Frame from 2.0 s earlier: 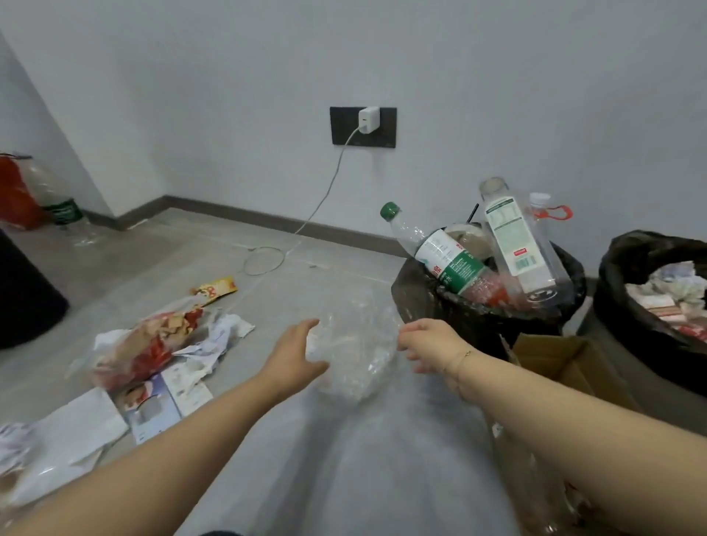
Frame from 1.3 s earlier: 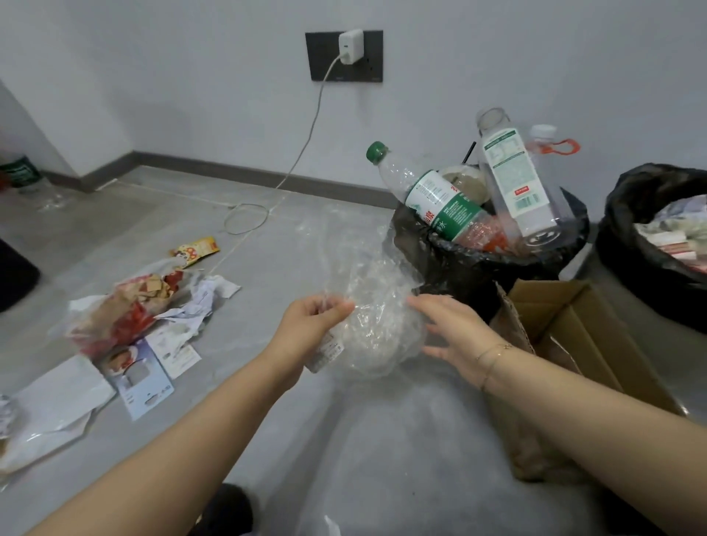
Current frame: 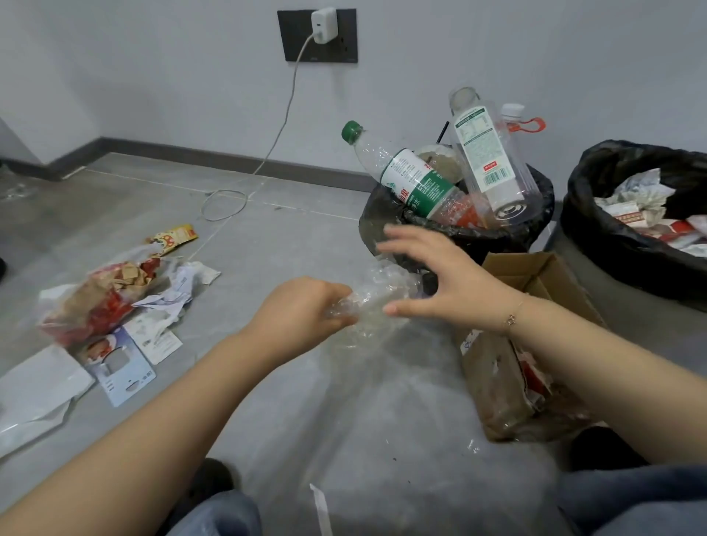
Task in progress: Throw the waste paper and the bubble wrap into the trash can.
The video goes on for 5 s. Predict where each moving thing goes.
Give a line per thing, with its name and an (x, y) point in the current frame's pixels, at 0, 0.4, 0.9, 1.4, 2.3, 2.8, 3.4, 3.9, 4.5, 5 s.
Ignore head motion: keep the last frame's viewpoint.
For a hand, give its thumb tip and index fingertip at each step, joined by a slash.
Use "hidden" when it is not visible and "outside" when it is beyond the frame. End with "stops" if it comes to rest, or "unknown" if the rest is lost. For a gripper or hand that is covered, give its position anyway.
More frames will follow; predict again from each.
clear bubble wrap: (373, 301) (370, 304) (373, 308) (364, 301) (363, 302) (369, 298) (581, 247) (509, 330) (510, 339) (500, 373)
brown cardboard box: (530, 348) (530, 348) (530, 348) (530, 348) (530, 348) (530, 348) (530, 348) (511, 358) (506, 352) (506, 350)
left hand: (359, 310)/(339, 309) (329, 262)/(311, 230) (363, 300)/(364, 277) (357, 304)/(357, 295) (349, 288)/(356, 273) (350, 265)/(358, 277) (537, 332)/(517, 294) (487, 358)/(477, 321) (479, 358)/(467, 319) (482, 359)/(473, 318)
right hand: (382, 308)/(376, 251) (390, 297)/(391, 289) (391, 295)/(392, 289) (395, 292)/(385, 268) (382, 296)/(384, 258) (390, 301)/(387, 262) (603, 253)/(613, 219) (548, 326)/(530, 312) (540, 362)/(484, 303) (504, 374)/(473, 335)

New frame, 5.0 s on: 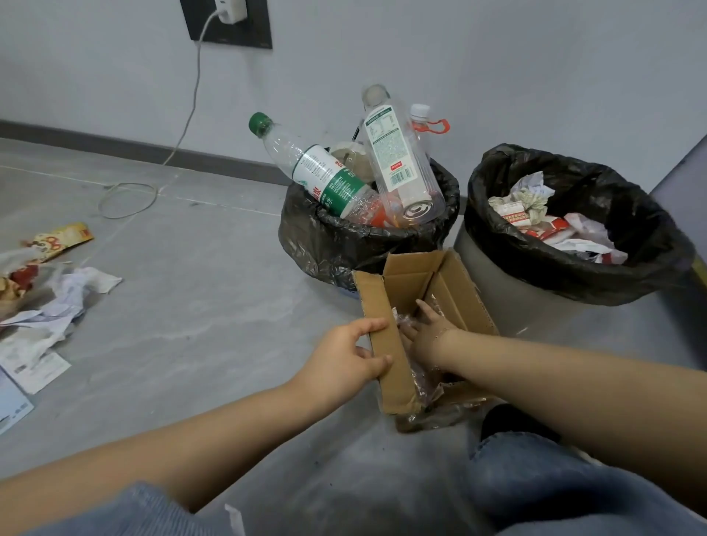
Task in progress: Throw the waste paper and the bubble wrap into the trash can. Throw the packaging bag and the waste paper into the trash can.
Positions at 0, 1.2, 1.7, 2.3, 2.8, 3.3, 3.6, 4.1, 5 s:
red-printed plastic bag of wrappers: (13, 287) (13, 287) (14, 300) (45, 307) (142, 303) stops
clear, gold and white packaging bag: outside outside outside outside outside outside outside (35, 423) (64, 450)
crumpled paper ball with writing: hidden outside outside outside outside outside outside (55, 436) (98, 406)
narrow white paper strip: (235, 521) (235, 521) (235, 521) (235, 521) (235, 521) (235, 521) (235, 521) outside (198, 403)
crumpled white paper and tissue: (55, 307) (55, 307) (55, 307) (66, 312) (201, 324) stops
blue packaging card: (12, 403) (12, 403) (12, 403) (8, 428) (230, 431) stops
left hand: (392, 356)/(386, 316) (83, 388)/(96, 368) outside (24, 372)/(19, 353) outside outside (42, 448)/(35, 416) (153, 458)/(145, 418) (119, 419)/(113, 386)
right hand: (421, 365)/(394, 329) (175, 377)/(147, 345) (55, 396)/(34, 376) (159, 345)/(140, 335) (147, 384)/(129, 369) (144, 442)/(118, 433) (191, 473)/(177, 475) (243, 527)/(232, 519) (211, 419)/(200, 401)

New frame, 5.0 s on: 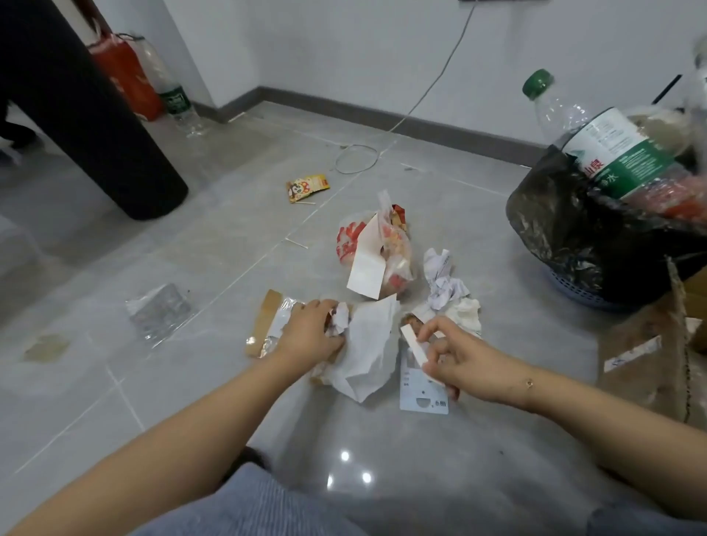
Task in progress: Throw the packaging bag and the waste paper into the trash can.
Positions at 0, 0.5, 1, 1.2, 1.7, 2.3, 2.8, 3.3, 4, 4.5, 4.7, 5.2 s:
brown cardboard box: (657, 354) (657, 354) (657, 354) (657, 354) (657, 354) (657, 354) (657, 354) (657, 354) (657, 354) (657, 354) (657, 354) outside
crumpled paper ball with writing: (335, 319) (389, 312) (336, 283) (318, 297) (314, 319) (364, 320) (412, 273) outside outside outside stops
narrow white paper strip: (416, 348) (424, 310) (361, 247) (336, 258) (355, 267) (380, 280) (438, 228) hidden hidden hidden hidden outside
small clear plastic pouch: (160, 313) (160, 313) (160, 313) (160, 313) (194, 306) (255, 321) (273, 260) (647, 194) outside outside outside outside
left hand: (341, 334)/(339, 308) (389, 315)/(387, 288) (307, 268)/(296, 252) (216, 289)/(212, 276) (228, 325)/(224, 309) (264, 332)/(223, 323) (260, 259)/(246, 271) (620, 189)/(560, 185) outside outside outside (691, 367)/(701, 325)
right hand: (424, 366)/(418, 347) (423, 297)/(415, 290) (344, 276)/(350, 277) (324, 293)/(333, 287) (325, 314)/(328, 296) (371, 315)/(373, 306) (415, 267)/(420, 257) outside outside outside outside outside

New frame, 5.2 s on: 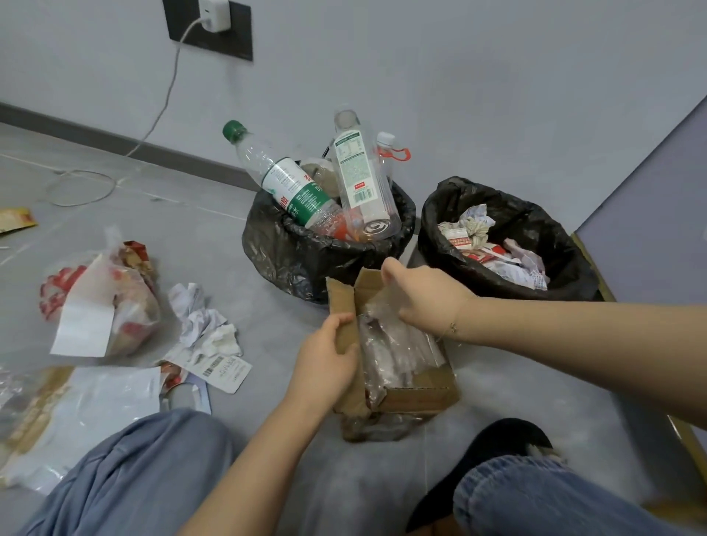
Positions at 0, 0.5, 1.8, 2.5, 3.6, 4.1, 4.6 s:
brown cardboard box: (392, 359) (388, 352) (391, 347) (394, 344) (395, 351) stops
small clear plastic pouch: (400, 335) (386, 339) (391, 358) (383, 347) (395, 357) stops
crumpled white paper and tissue: (201, 323) (201, 323) (201, 323) (201, 323) (201, 323) (206, 322) (263, 306)
left hand: (354, 341)/(357, 309) (353, 339)/(351, 302) (355, 342)/(349, 302) (350, 343)/(345, 304) (194, 354)/(191, 327) (211, 334)/(210, 323) (265, 320)/(251, 302)
right hand: (408, 303)/(390, 281) (389, 304)/(383, 284) (397, 324)/(388, 316) (389, 299)/(387, 302) (233, 331)/(224, 333) (266, 311)/(255, 313) (275, 307)/(272, 281)

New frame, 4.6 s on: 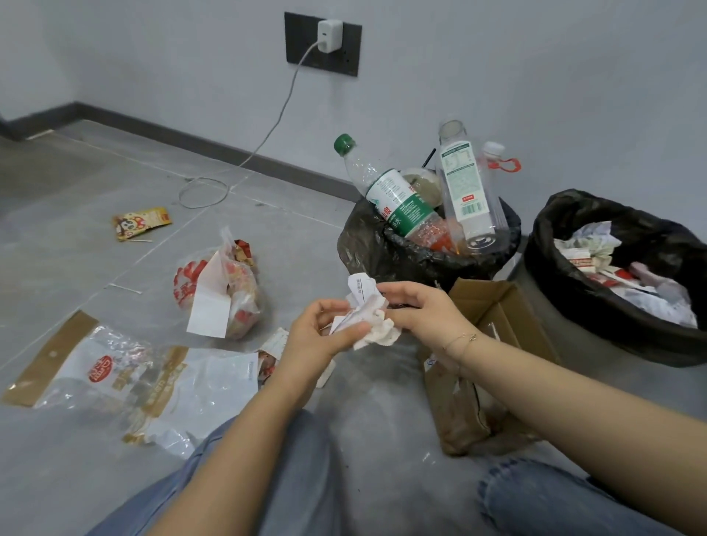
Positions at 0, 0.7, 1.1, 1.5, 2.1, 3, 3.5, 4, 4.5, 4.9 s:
crumpled white paper and tissue: (366, 313) (532, 234) (622, 256) (646, 271) stops
white barcode tag: (278, 341) (278, 341) (278, 341) (278, 341) (307, 361) (353, 314) (398, 332) (395, 355) (373, 372) (385, 350)
blue packaging card: (266, 367) (266, 367) (266, 367) (266, 367) (266, 367) (266, 367) (266, 367) (266, 367) (266, 367) (290, 376)
left hand: (367, 327)/(353, 307) (522, 246)/(506, 215) (559, 284)/(545, 246) (445, 312)/(441, 282) (303, 351)/(284, 326) (347, 317)/(337, 319) (358, 338)/(358, 336) (370, 344)/(387, 338) (372, 358)/(378, 346) (317, 367)/(320, 350)
right hand: (377, 315)/(373, 289) (555, 230)/(562, 221) (647, 280)/(643, 278) (659, 235)/(650, 235) (388, 356)/(379, 356) (382, 317)/(383, 293) (421, 327)/(419, 322) (413, 345)/(397, 339) (409, 344)/(385, 334) (397, 317)/(397, 317)

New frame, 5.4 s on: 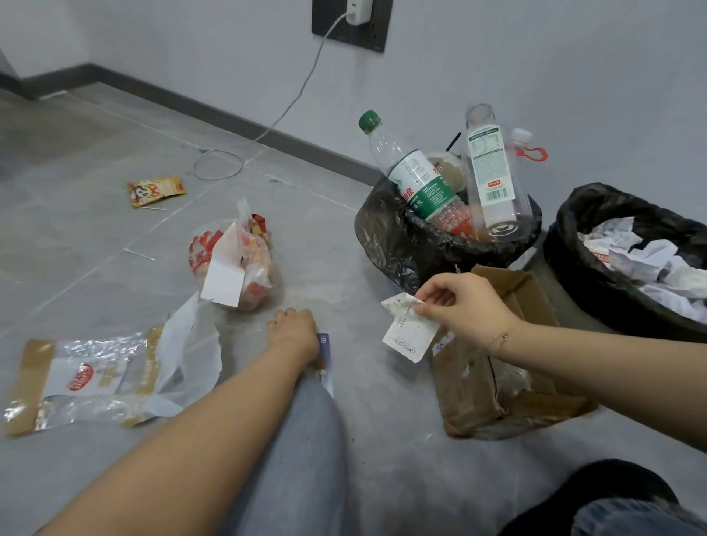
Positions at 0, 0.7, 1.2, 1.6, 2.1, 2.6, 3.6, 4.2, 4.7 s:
red-printed plastic bag of wrappers: (234, 262) (234, 262) (234, 262) (234, 262) (234, 262) (234, 262) (255, 253) (410, 285) outside
white barcode tag: (410, 326) (436, 299) (607, 227) (668, 254) (638, 269) (705, 292) stops
blue packaging card: (321, 359) (402, 270) (603, 238) (649, 253) (623, 259) (667, 260) (667, 260) (667, 260) hidden
left hand: (309, 342)/(304, 322) (352, 275)/(359, 266) (511, 311)/(498, 285) (502, 340)/(519, 307) (501, 319)/(516, 293) (361, 308)/(377, 283) (262, 253)/(257, 277) (406, 313)/(403, 300) (689, 223)/(656, 179)
right hand: (414, 306)/(414, 303) (454, 276)/(461, 273) (651, 221)/(671, 206) (703, 257)/outside (672, 274)/(682, 274) (454, 267)/(441, 247) (340, 301)/(332, 295) (417, 276)/(420, 254) (695, 185)/outside

